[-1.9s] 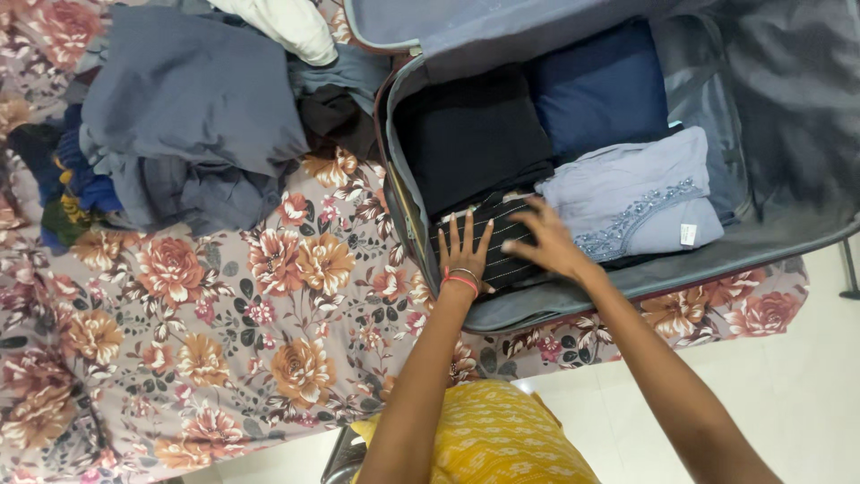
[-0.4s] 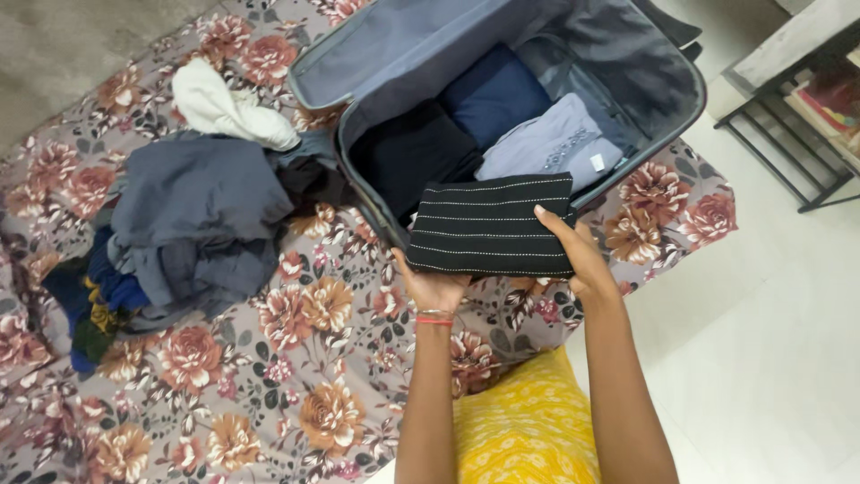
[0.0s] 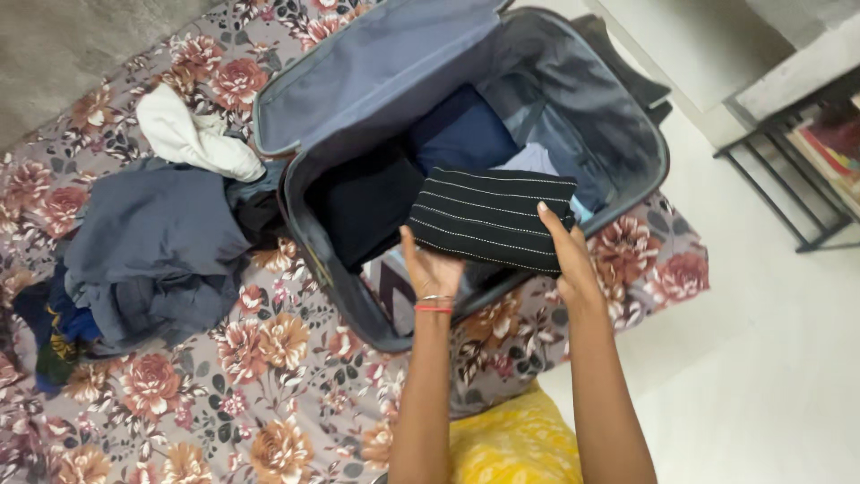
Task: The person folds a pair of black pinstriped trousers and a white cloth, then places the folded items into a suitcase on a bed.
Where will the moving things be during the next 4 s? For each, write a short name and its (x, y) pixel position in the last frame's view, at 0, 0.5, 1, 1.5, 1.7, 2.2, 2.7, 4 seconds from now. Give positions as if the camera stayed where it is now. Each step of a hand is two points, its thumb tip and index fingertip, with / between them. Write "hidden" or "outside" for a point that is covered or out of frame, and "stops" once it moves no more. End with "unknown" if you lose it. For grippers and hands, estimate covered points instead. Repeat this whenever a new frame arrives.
folded black pinstriped trousers: (493, 218) (540, 131) (515, 118) (515, 113) (515, 104) (516, 109) (526, 91) (526, 91)
left hand: (405, 229)/(430, 210) (488, 135)/(487, 132) (478, 113)/(468, 118) (507, 134)/(491, 99) (515, 146)/(503, 107) (515, 147)/(500, 102) (501, 202)/(483, 172) (383, 401)/(351, 376)
right hand: (542, 210)/(536, 206) (577, 172)/(573, 171) (535, 164)/(537, 160) (527, 183)/(557, 174) (513, 173)/(521, 139) (513, 171)/(522, 145) (516, 209)/(515, 189) (388, 405)/(368, 381)

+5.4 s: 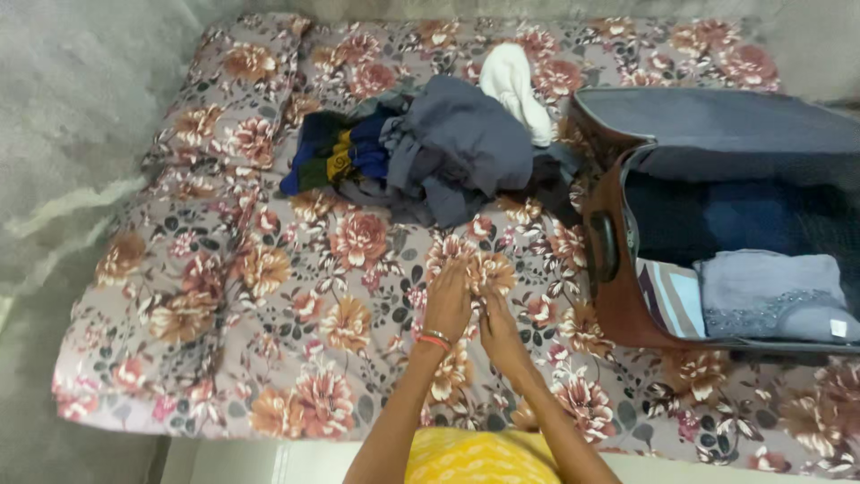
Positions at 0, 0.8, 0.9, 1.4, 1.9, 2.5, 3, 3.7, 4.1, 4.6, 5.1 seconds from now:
white fringed cloth: (513, 91) (513, 91) (513, 91) (513, 91) (513, 91) (490, 110) (523, 95) (498, 187) (488, 182) (514, 189) (501, 178)
left hand: (462, 290)/(464, 261) (473, 219)/(476, 196) (479, 205)/(480, 183) (460, 214)/(462, 196) (441, 237)/(442, 217) (461, 195)/(462, 175) (461, 236)/(461, 223) (466, 238)/(469, 233) (418, 215)/(420, 214) (474, 235)/(471, 224) (479, 249)/(477, 241)
right hand: (486, 313)/(484, 283) (483, 242)/(486, 223) (493, 222)/(494, 206) (511, 173)/(509, 174) (512, 179)/(515, 169) (508, 188)/(509, 178) (515, 201)/(528, 198) (519, 238)/(515, 247) (556, 246)/(560, 242) (541, 243)/(540, 229) (491, 270)/(493, 263)

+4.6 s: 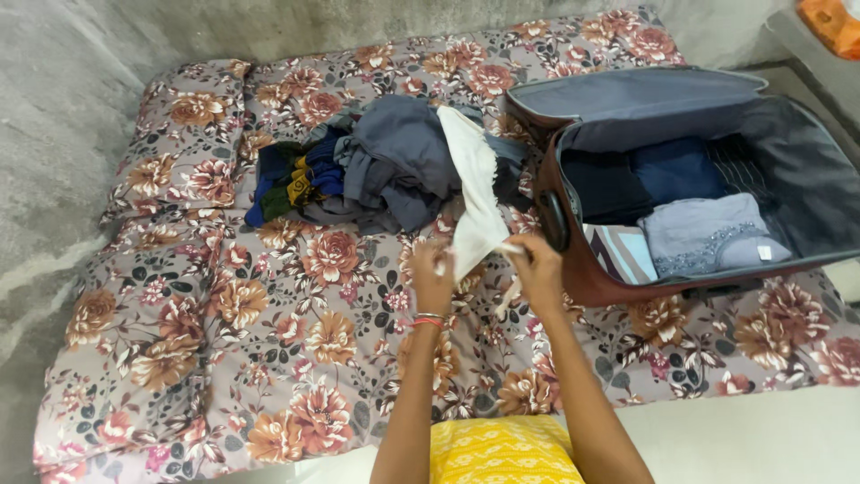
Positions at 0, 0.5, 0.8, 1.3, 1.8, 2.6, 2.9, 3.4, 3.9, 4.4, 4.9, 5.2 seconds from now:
white fringed cloth: (478, 208) (469, 203) (466, 208) (467, 209) (414, 243) (341, 326) (340, 328) (324, 279) (329, 234) (368, 258) (363, 240) (351, 249)
left hand: (451, 257)/(447, 247) (459, 271)/(456, 264) (454, 284)/(442, 276) (460, 289)/(453, 284) (352, 283)/(346, 279) (343, 316)/(322, 310) (367, 353)/(353, 343) (256, 282)/(237, 278) (255, 293)/(242, 291) (315, 263)/(306, 255) (273, 253)/(252, 251) (245, 262)/(222, 266)
right hand: (512, 253)/(509, 240) (473, 287)/(473, 281) (474, 285)/(476, 287) (471, 274)/(472, 280) (475, 244)/(466, 250) (444, 274)/(464, 271) (393, 348)/(410, 332) (459, 270)/(475, 269) (491, 239)/(503, 237) (510, 234)/(486, 230) (534, 229)/(544, 210) (527, 216)/(547, 208)

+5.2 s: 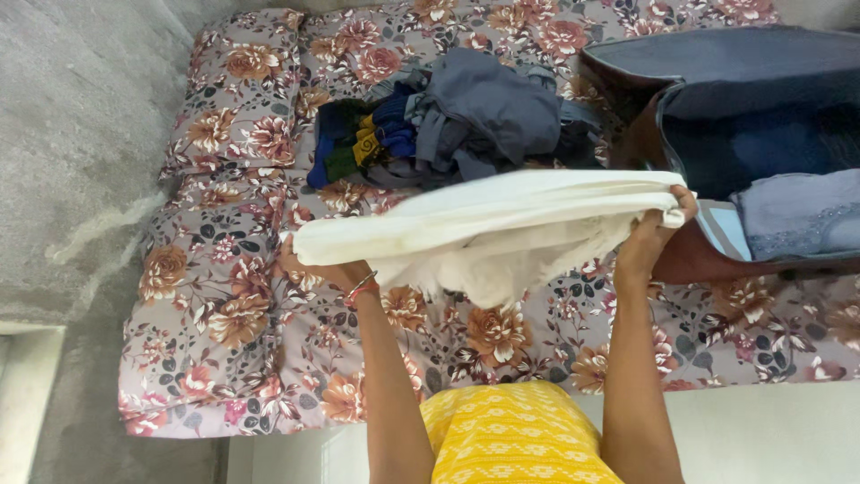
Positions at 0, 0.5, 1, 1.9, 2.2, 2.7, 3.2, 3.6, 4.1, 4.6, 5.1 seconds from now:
white fringed cloth: (490, 226) (481, 228) (447, 228) (456, 239) (458, 240) (450, 238) stops
left hand: (326, 234)/(301, 237) (327, 223)/(297, 222) (352, 262)/(339, 268) (408, 265)/(415, 258) (468, 263)/(486, 275) (503, 265)/(512, 270) (492, 256)/(496, 256) (479, 247)/(485, 248) (488, 247)/(496, 247) (503, 254)/(509, 257) (502, 251)/(510, 257)
right hand: (665, 196)/(679, 188) (659, 191)/(673, 177) (571, 246)/(573, 244) (600, 276)/(600, 270) (572, 276)/(577, 265) (526, 304)/(532, 286) (529, 279)/(539, 270) (527, 288)/(542, 278) (543, 267)/(553, 263) (545, 270)/(557, 270) (529, 271)/(539, 264)

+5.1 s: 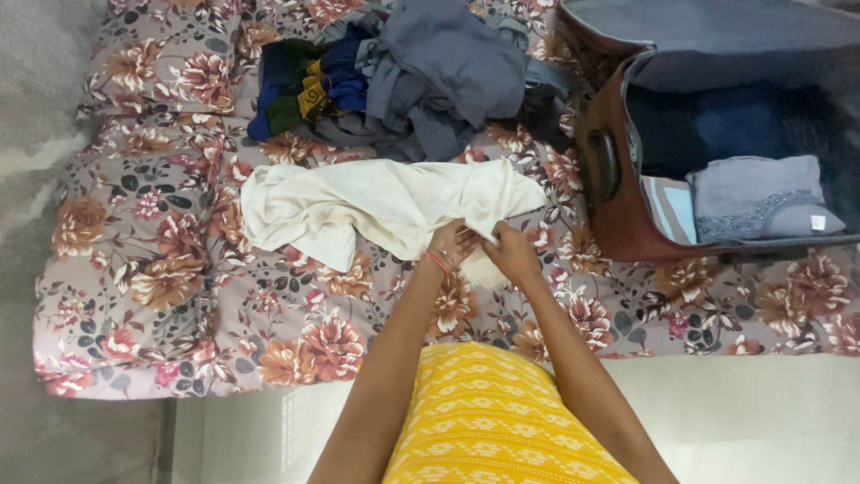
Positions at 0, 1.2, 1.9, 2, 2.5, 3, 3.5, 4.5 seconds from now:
white fringed cloth: (399, 204) (399, 201) (406, 208) (407, 207) (409, 209) (404, 210) (396, 212) (426, 213)
left hand: (462, 219)/(470, 225) (402, 193)/(417, 201) (433, 232)/(402, 243) (446, 234)/(417, 236) (475, 258)/(475, 244) (482, 269)/(483, 258) (485, 289)/(487, 270) (376, 231)/(389, 217)
right hand: (484, 243)/(494, 235) (512, 236)/(524, 231) (580, 220)/(576, 204) (578, 218)/(574, 205) (566, 213)/(559, 208) (551, 217)/(543, 215) (540, 220)/(535, 204) (621, 252)/(590, 215)

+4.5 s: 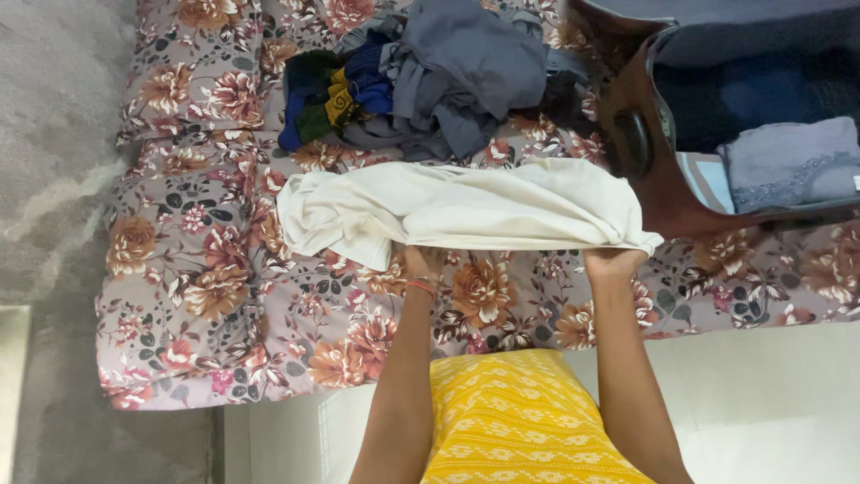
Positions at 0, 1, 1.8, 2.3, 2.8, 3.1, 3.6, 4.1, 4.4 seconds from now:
white fringed cloth: (457, 210) (455, 227) (484, 178) (472, 210) (467, 216) (470, 203) (463, 194) (453, 200) (452, 205)
left hand: (408, 232)/(418, 218) (399, 216)/(409, 206) (351, 196)/(358, 176) (377, 253)/(383, 249) (391, 266)/(371, 263) (446, 238)/(448, 247) (477, 232)/(476, 242) (412, 239)/(417, 239) (370, 248)/(373, 240)
right hand: (660, 230)/(624, 196) (650, 238)/(632, 225) (636, 119)/(619, 103) (657, 202)/(607, 204) (657, 211)/(632, 199) (567, 211)/(566, 203) (499, 249)/(505, 230) (507, 262)/(508, 247) (528, 254)/(534, 243)

